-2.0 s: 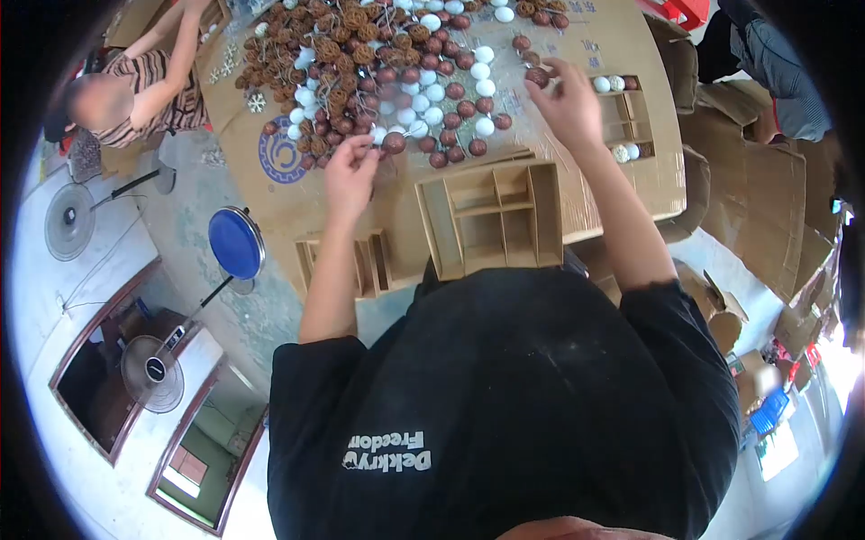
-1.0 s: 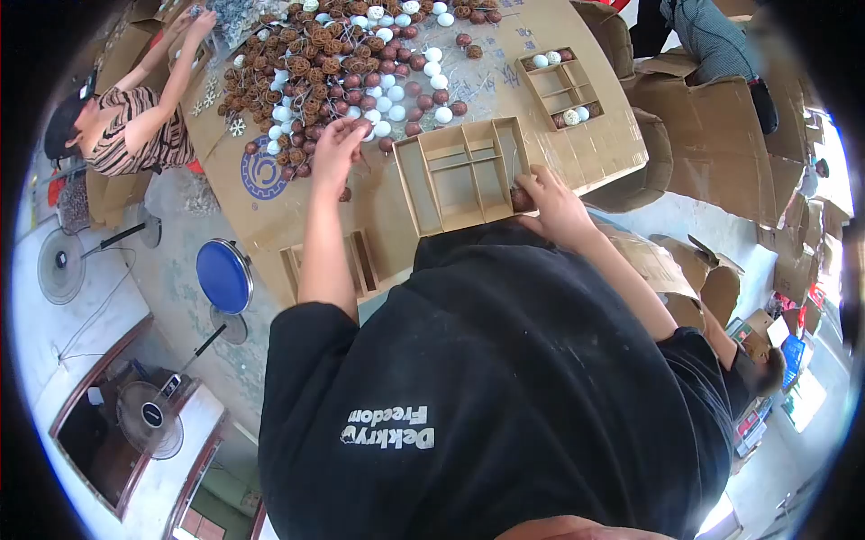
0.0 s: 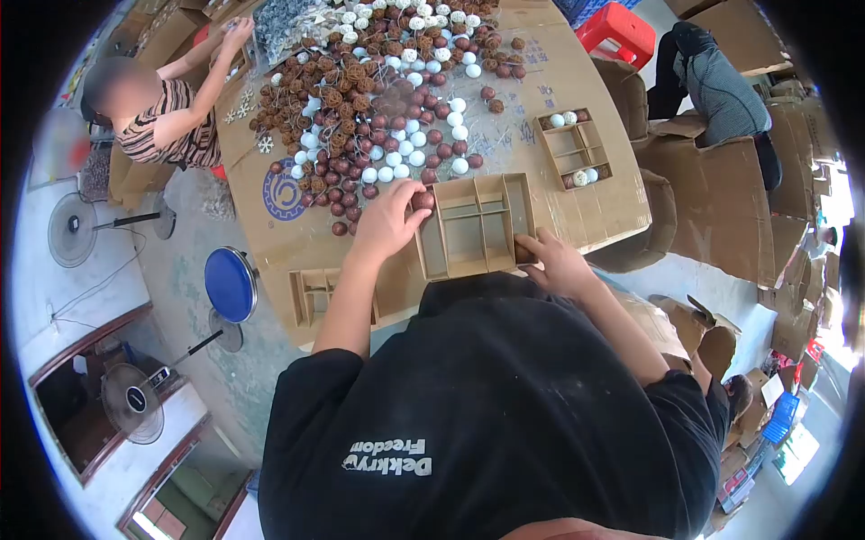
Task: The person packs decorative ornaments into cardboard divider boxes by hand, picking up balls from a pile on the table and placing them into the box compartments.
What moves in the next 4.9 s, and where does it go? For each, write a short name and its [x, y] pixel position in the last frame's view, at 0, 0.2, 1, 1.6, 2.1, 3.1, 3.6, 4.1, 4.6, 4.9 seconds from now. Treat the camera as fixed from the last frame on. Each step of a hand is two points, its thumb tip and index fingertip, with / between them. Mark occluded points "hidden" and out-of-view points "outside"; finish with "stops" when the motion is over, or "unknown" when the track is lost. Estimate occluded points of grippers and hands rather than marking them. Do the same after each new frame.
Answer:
brown glitter ball: [524, 251] [526, 246] [532, 230] stops
white wicker ball: hidden hidden hidden hidden hidden [445, 51] [481, 91] [538, 167] [526, 202] [525, 206]
white wicker ball: hidden hidden hidden hidden hidden hidden hidden hidden [413, 113] [431, 231]
left hand: [426, 211]/[420, 186] [428, 207]/[420, 185] [426, 210]/[423, 196] [412, 199]/[409, 187] [411, 198]/[400, 184] [386, 165]/[385, 162] [398, 131]/[395, 126] [412, 64]/[411, 52] [416, 120]/[414, 106] [433, 245]/[430, 218]
right hand: [527, 269]/[519, 238] [523, 267]/[521, 229] [528, 213]/[529, 204] [531, 224]/[532, 205] [470, 165]/[471, 152] [462, 135]/[462, 130] [443, 68]/[439, 54] [529, 189]/[540, 167] [525, 218]/[525, 196] [524, 217]/[525, 193]

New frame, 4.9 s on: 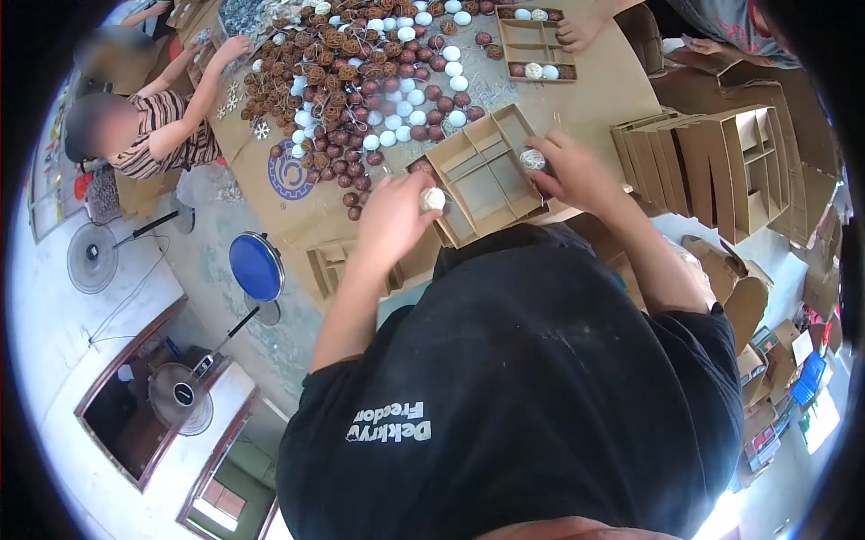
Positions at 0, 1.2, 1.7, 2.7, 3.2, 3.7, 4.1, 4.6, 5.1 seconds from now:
pale blue ball: hidden [450, 71] [521, 100] [518, 139] stops
pale blue ball: hidden hidden [393, 124] [414, 216] [446, 205] stops
left hand: [437, 213]/[430, 185] [437, 193]/[425, 181] [407, 142]/[407, 127] [397, 220]/[399, 202] [443, 219]/[443, 192] [450, 209]/[443, 199] [396, 182]/[388, 171] [384, 135]/[372, 124] [395, 130]/[380, 116]
right hand: [533, 173]/[532, 146] [453, 87]/[464, 79] [522, 110]/[519, 82] [530, 140]/[515, 127] [525, 146]/[512, 126] [523, 148]/[514, 130] [470, 90]/[460, 76] [485, 105]/[479, 98] [489, 109]/[490, 108]

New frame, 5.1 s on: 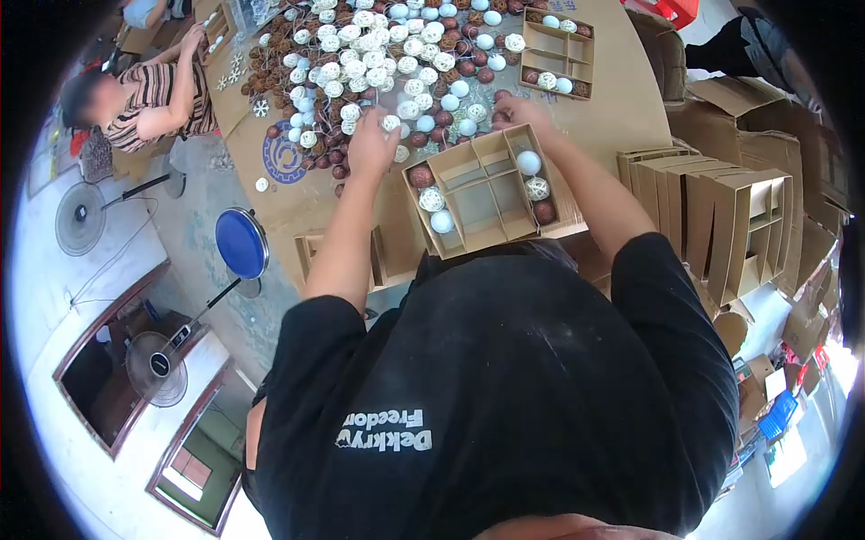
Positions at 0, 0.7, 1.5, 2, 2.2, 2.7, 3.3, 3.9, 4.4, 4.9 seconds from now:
brown wicker ball: hidden hidden hidden hidden hidden hidden hidden hidden [516, 42] [505, 154]
brown wicker ball: hidden hidden hidden hidden hidden hidden hidden hidden [440, 36] [388, 199]
left hand: [397, 129]/[383, 113] [405, 165]/[406, 145] [408, 168]/[399, 155] [407, 164]/[398, 153] [407, 164]/[398, 153] [411, 167]/[403, 156] [401, 166]/[389, 155] [445, 49]/[450, 39] [443, 47]/[438, 30] [376, 200]/[375, 179]
right hand: [497, 119]/[499, 117] [502, 101]/[497, 97] [511, 88]/[511, 85] [502, 100]/[502, 94] [501, 101]/[500, 96] [505, 99]/[510, 92] [475, 29]/[483, 25] [488, 23]/[491, 25] [550, 47]/[547, 48] [569, 126]/[551, 117]

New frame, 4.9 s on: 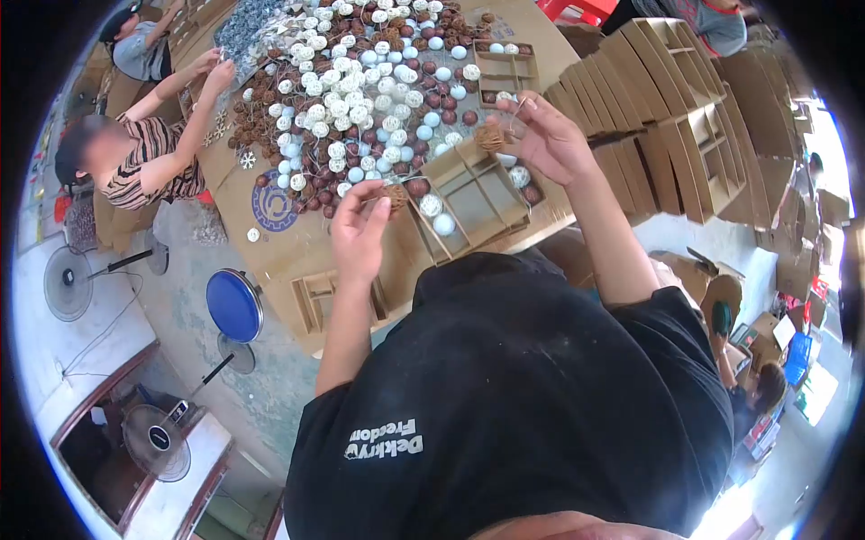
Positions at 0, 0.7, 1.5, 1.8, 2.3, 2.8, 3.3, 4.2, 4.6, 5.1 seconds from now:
brown wicker ball: [489, 138] [515, 138] [506, 126] [503, 134] [487, 137] [491, 135] [503, 128] [545, 161] [526, 163] [491, 187]
brown wicker ball: [393, 197] [399, 232] [438, 246] [451, 250] [447, 253] [441, 245] [436, 242] [448, 231] [446, 233] hidden
left hand: [383, 199]/[380, 182] [400, 242]/[392, 222] [440, 248]/[428, 232] [453, 251]/[440, 237] [445, 255]/[433, 240] [441, 245]/[431, 231] [452, 246]/[438, 229] [469, 247]/[453, 231] [462, 243]/[451, 239] [493, 213]/[482, 193]
right hand: [534, 104]/[519, 100] [512, 149]/[503, 121] [507, 138]/[506, 116] [502, 147]/[498, 123] [501, 143]/[491, 119] [493, 140]/[492, 125] [507, 132]/[509, 118] [560, 169]/[557, 155] [544, 163]/[527, 155] [509, 179]/[485, 182]

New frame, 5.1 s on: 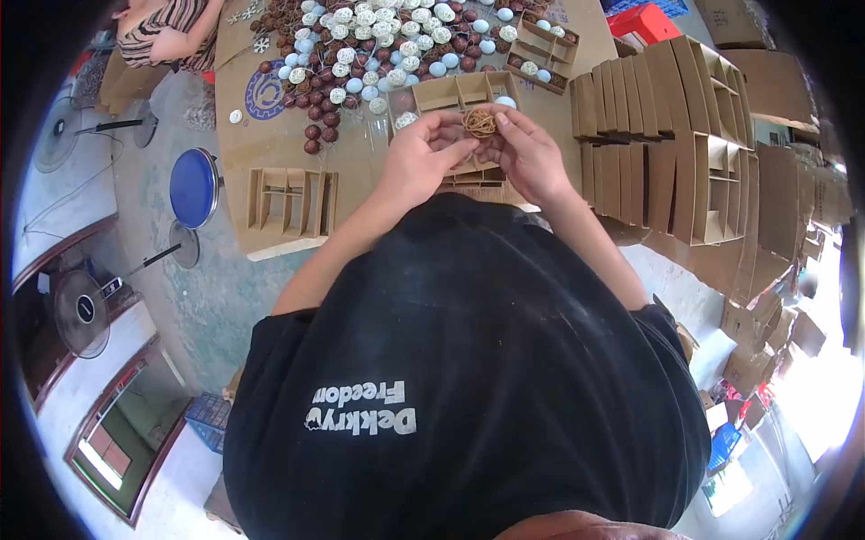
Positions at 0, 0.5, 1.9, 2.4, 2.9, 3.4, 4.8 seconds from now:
cardboard divider box: [457, 115] [457, 115] [460, 127] [554, 46] [536, 48] stops
brown wicker ball: [480, 123] [531, 75] [554, 75] stops
left hand: [470, 141]/[467, 121] [445, 131]/[439, 105] [395, 144]/[389, 136] [380, 138]/[376, 130] [392, 159]/[381, 148] [389, 156]/[388, 158] [381, 145]/[380, 122]
right hand: [500, 114]/[475, 111] [528, 76]/[530, 67] [520, 96]/[522, 99] [555, 79]/[549, 80] [526, 95]/[520, 111] [520, 102]/[517, 105] [507, 173]/[510, 154]

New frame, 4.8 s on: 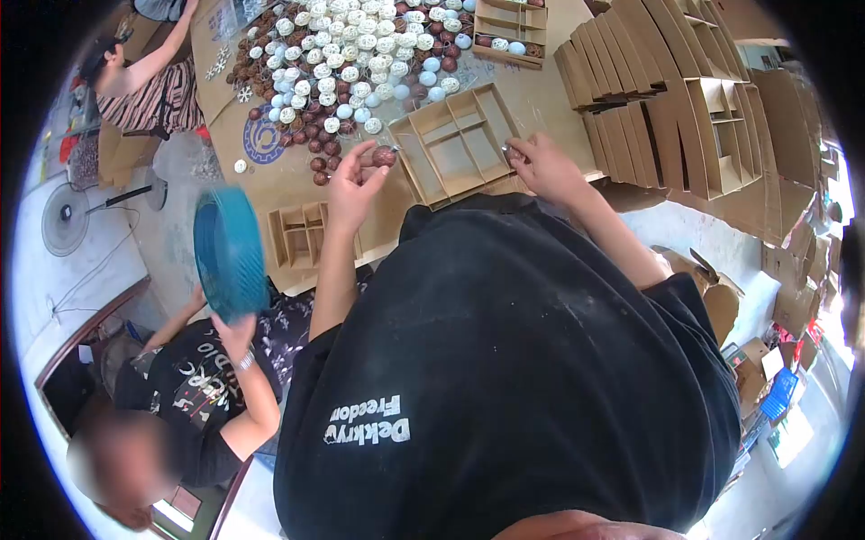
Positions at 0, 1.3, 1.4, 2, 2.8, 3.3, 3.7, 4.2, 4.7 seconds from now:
brown glitter ball: [384, 158] [405, 136] stops
brown glitter ball: [320, 177] [320, 177] [320, 177] [319, 162] [334, 171] [374, 161] [391, 154] stops
white wicker ball: hidden hidden hidden hidden [369, 122] [369, 122] [373, 122] [372, 144] [409, 146]
left hand: [384, 165]/[377, 142] [412, 144]/[405, 123] [413, 141]/[404, 121] [329, 165]/[318, 157] [350, 173]/[333, 159] [372, 160]/[363, 144] [380, 132]/[372, 117] [358, 139]/[372, 154] [428, 169]/[401, 155]
right hand: [514, 162]/[512, 143] [511, 157]/[511, 142] [511, 158]/[510, 144] [523, 152]/[525, 131] [487, 128]/[483, 114] [487, 110]/[485, 102] [528, 87]/[526, 80] [538, 87]/[539, 82] [480, 61]/[480, 57]

